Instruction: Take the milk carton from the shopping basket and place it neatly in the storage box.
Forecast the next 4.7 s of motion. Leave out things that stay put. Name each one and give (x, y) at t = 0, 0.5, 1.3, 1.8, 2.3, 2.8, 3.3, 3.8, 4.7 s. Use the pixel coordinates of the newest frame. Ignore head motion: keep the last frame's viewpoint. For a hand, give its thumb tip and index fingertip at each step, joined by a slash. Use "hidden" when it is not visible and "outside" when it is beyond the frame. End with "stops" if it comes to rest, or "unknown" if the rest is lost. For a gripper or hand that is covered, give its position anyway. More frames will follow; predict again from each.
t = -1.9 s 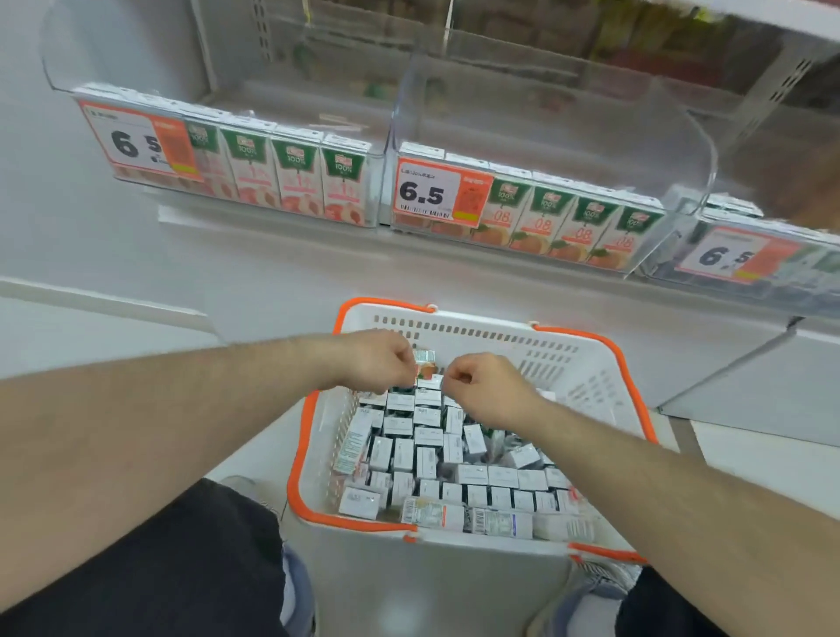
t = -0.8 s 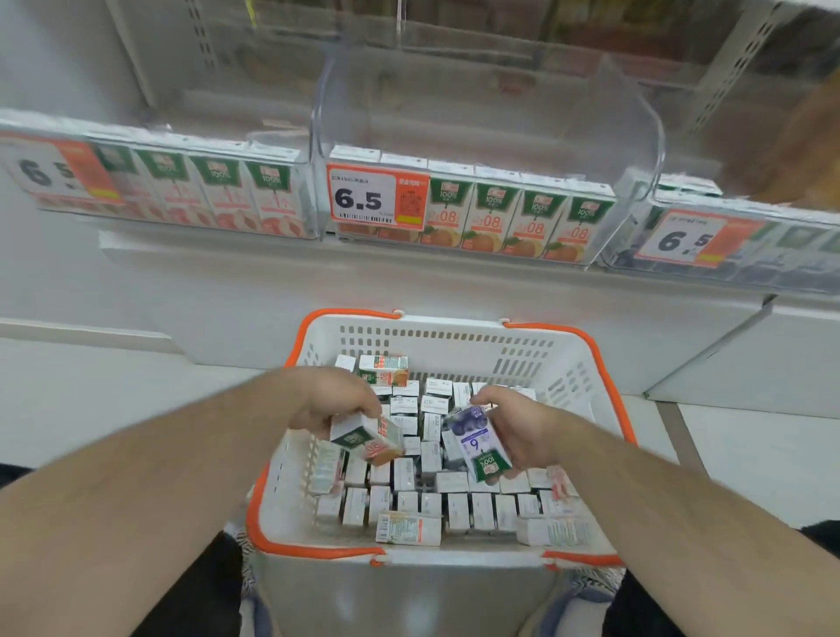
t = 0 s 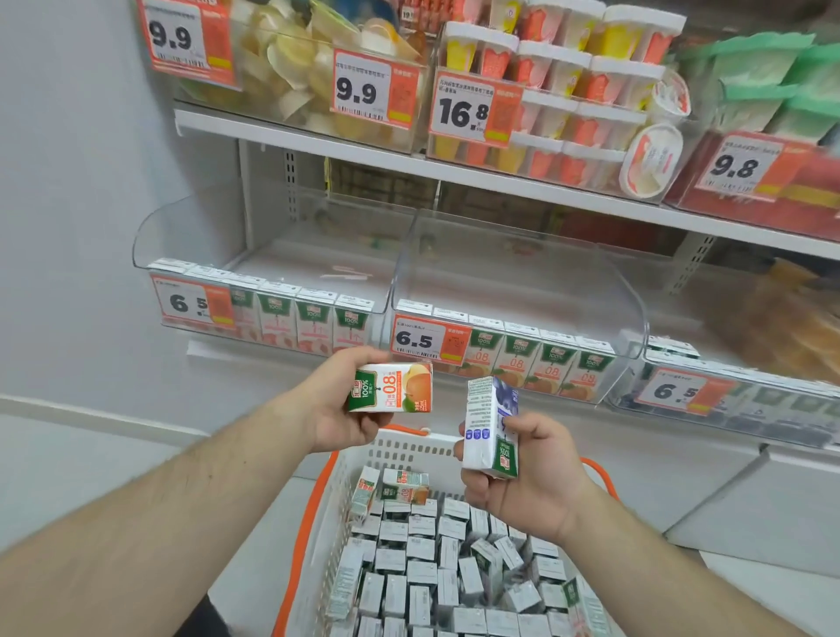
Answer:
orange juice carton: (390, 387) (408, 412) (535, 481) (590, 456) (584, 454) (586, 445) (537, 428) (540, 402) (423, 282)
purple grape juice carton: (491, 427) (511, 416) (641, 412) (777, 330) (714, 350) (711, 352) hidden hidden hidden
left hand: (395, 367)/(399, 387) (422, 379)/(405, 390) (606, 443)/(601, 416) (638, 411)/(619, 326) (618, 407)/(610, 335) (626, 397)/(618, 330) (524, 329)/(534, 346) (500, 409)/(514, 372) (408, 330)/(411, 291)
right hand: (498, 432)/(460, 433) (512, 433)/(528, 363) (617, 424)/(616, 378) (772, 325)/(802, 297) (699, 344)/(696, 345) (702, 334)/(700, 359) (547, 403)/(544, 381) (515, 427)/(530, 385) (424, 297)/(425, 283)

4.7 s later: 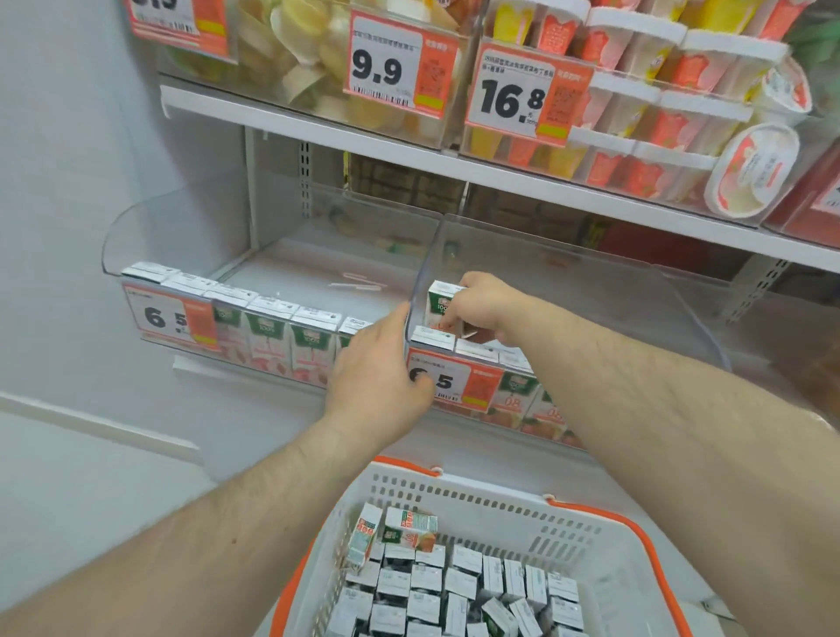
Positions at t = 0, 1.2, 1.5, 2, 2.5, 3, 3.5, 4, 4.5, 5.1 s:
orange juice carton: (445, 306) (440, 331) stops
pink peach juice carton: outside outside outside outside outside outside (619, 551) (542, 459) (326, 273) (202, 253)
pink peach juice carton: outside outside outside (367, 624) (404, 593) (445, 558) (500, 496) (418, 513) (237, 382) (206, 368)
left hand: (424, 371)/(430, 321) (463, 454)/(471, 404) (427, 539)/(432, 507) outside/(349, 602) outside/(349, 605) (440, 555)/(448, 545) (480, 478)/(508, 464) (449, 467)/(479, 449) (250, 314)/(231, 294) (198, 282)/(161, 289)
right hand: (445, 323)/(447, 305) (501, 372)/(495, 375) (515, 534)/(505, 543) outside outside (588, 610)/outside (626, 514)/(631, 557) (545, 483)/(552, 446) (323, 299)/(318, 250) (192, 270)/(203, 271)

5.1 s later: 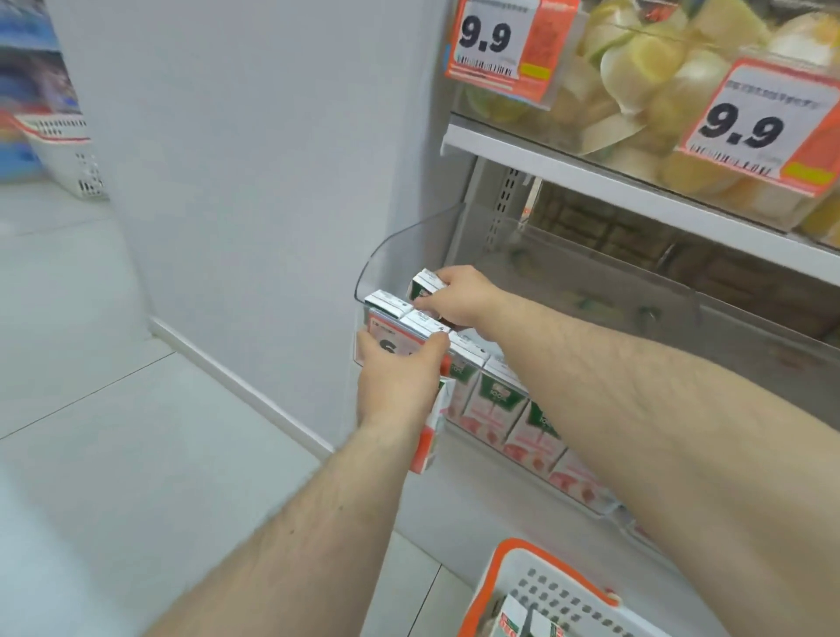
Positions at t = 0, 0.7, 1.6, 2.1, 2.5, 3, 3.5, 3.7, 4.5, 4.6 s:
pink peach juice carton: (428, 289) (402, 294) stops
pink peach juice carton: (433, 426) (422, 428) (550, 450) (527, 396) (529, 281) (438, 311) stops
left hand: (443, 331)/(394, 323) (404, 317)/(382, 316) (526, 399)/(539, 343) (571, 442)/(524, 374) (498, 385)/(398, 315) (479, 353)/(387, 316) (521, 369)/(427, 369) (590, 496)/(537, 449) outside outside
right hand: (414, 304)/(421, 305) (414, 293)/(408, 319) (559, 467)/(544, 419) (586, 456)/(598, 341) (528, 289)/(533, 268) (444, 328)/(445, 329) (448, 304)/(462, 328) (525, 345)/(513, 352) outside outside

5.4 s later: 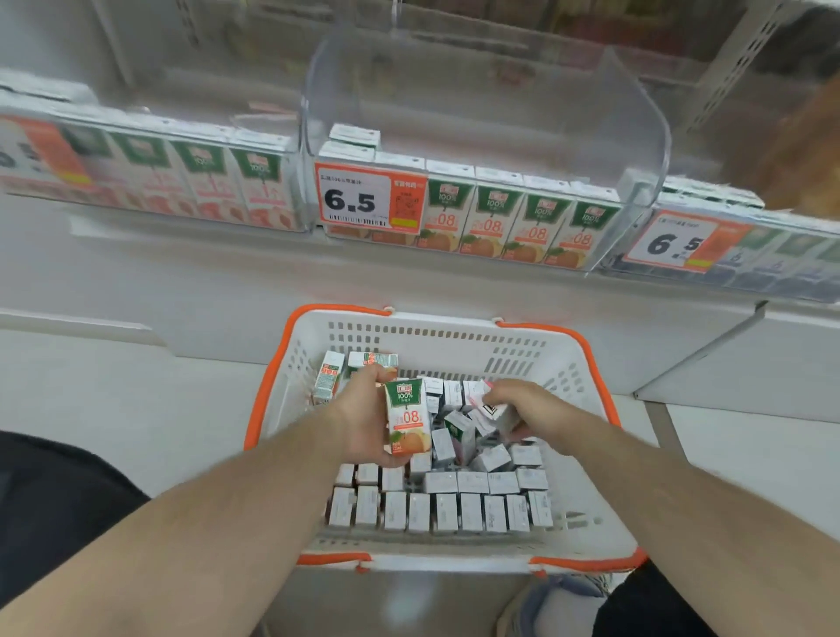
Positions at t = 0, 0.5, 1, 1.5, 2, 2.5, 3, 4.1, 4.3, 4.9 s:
pink peach juice carton: (496, 414) (397, 295) (292, 244) (263, 193) (248, 188) (216, 196) (98, 52) (100, 94) stops
orange juice carton: (408, 416) (261, 283) (214, 327) (253, 279) (231, 265) (143, 280) (79, 226) (147, 187) (238, 199) (392, 164)
left hand: (395, 377)/(417, 401) (299, 232)/(277, 251) (311, 254)/(317, 267) (302, 234)/(290, 179) (286, 231)/(290, 180) (219, 176)/(253, 196) (25, 80)/(45, 138) (23, 44)/(118, 96) (175, 75)/(224, 115) (380, 198)/(374, 136)
right hand: (478, 399)/(480, 398) (424, 271)/(356, 300) (318, 298)/(275, 169) (292, 246)/(304, 119) (255, 233)/(259, 134) (219, 175)/(225, 165) (120, 76)/(122, 56) (169, 173)/(123, 108) (235, 203)/(216, 148) (412, 119)/(393, 140)

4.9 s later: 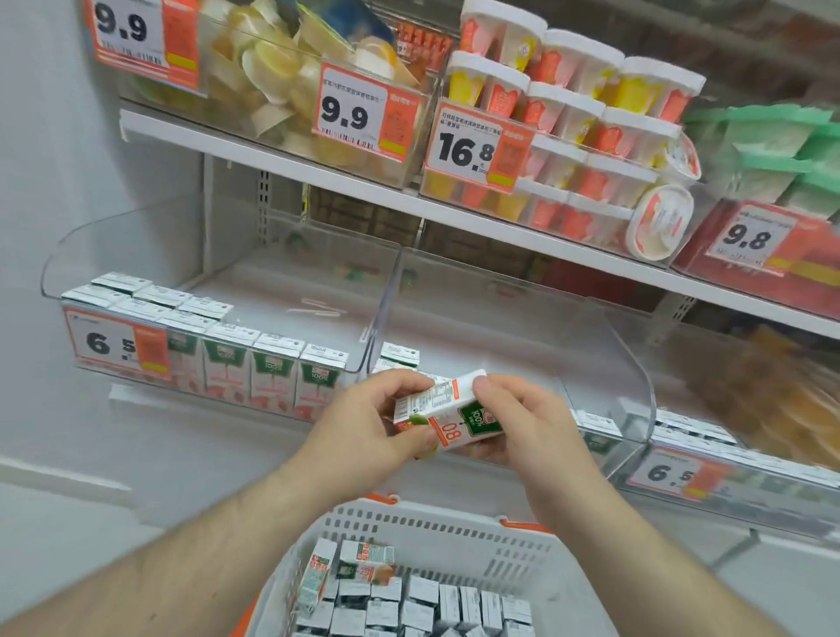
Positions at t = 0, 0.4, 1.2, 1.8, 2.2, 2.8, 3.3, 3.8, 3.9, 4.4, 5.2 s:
orange juice carton: (450, 411) (449, 355) (434, 365) stops
orange juice carton: (366, 561) (366, 561) (366, 561) (366, 561) (364, 560) (371, 572) (475, 497) (508, 469) (506, 464) (505, 445) (474, 375)
orange juice carton: (316, 574) (316, 574) (316, 574) (316, 574) (324, 571) (336, 567) (395, 503) (391, 539) (408, 547) (418, 499) (429, 439)
left hand: (435, 434)/(439, 390) (417, 389)/(366, 313) (411, 400)/(377, 318) (381, 536)/(385, 508) (332, 564)/(332, 526) (320, 586)/(339, 545) (418, 465)/(426, 468) (447, 501)/(463, 473) (492, 515)/(484, 463) (494, 461)/(485, 420) (437, 412)/(443, 373)
right hand: (471, 383)/(455, 396) (449, 343)/(450, 357) (433, 357)/(438, 363) (468, 539)/(463, 553) (389, 598)/(383, 541) (381, 591)/(387, 561) (462, 519)/(474, 489) (502, 497)/(512, 455) (498, 495)/(506, 455) (506, 439)/(515, 418) (466, 348)/(459, 364)

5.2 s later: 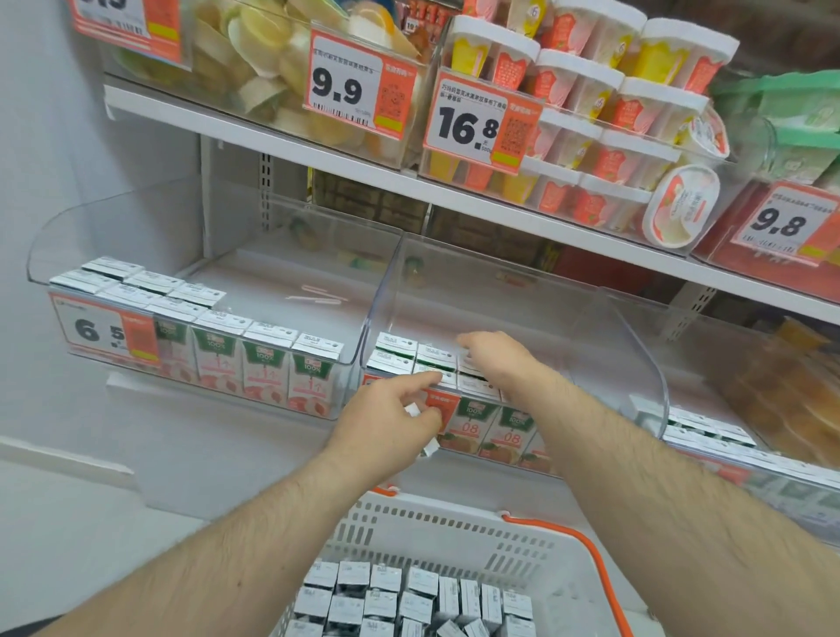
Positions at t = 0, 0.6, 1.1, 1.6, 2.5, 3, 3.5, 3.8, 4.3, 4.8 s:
orange juice carton: (424, 435) (426, 472) (456, 527) (517, 452) (527, 432) (518, 371) (514, 379) stops
left hand: (433, 407)/(441, 365) (418, 371)/(453, 367) (455, 388)/(492, 416) (515, 486)/(518, 433) (516, 459)/(514, 384) (464, 424)/(473, 355) (458, 426)/(473, 369) (462, 440)/(481, 379) (415, 589)/(425, 551) (367, 605)/(379, 563)
right hand: (467, 340)/(460, 356) (483, 433)/(467, 409) (449, 554)/(457, 483) (484, 468)/(543, 441) (524, 429)/(534, 412) (506, 373)/(514, 376) (512, 378)/(523, 380) (522, 366)/(518, 362) (497, 568)/(485, 575) outside/(460, 617)

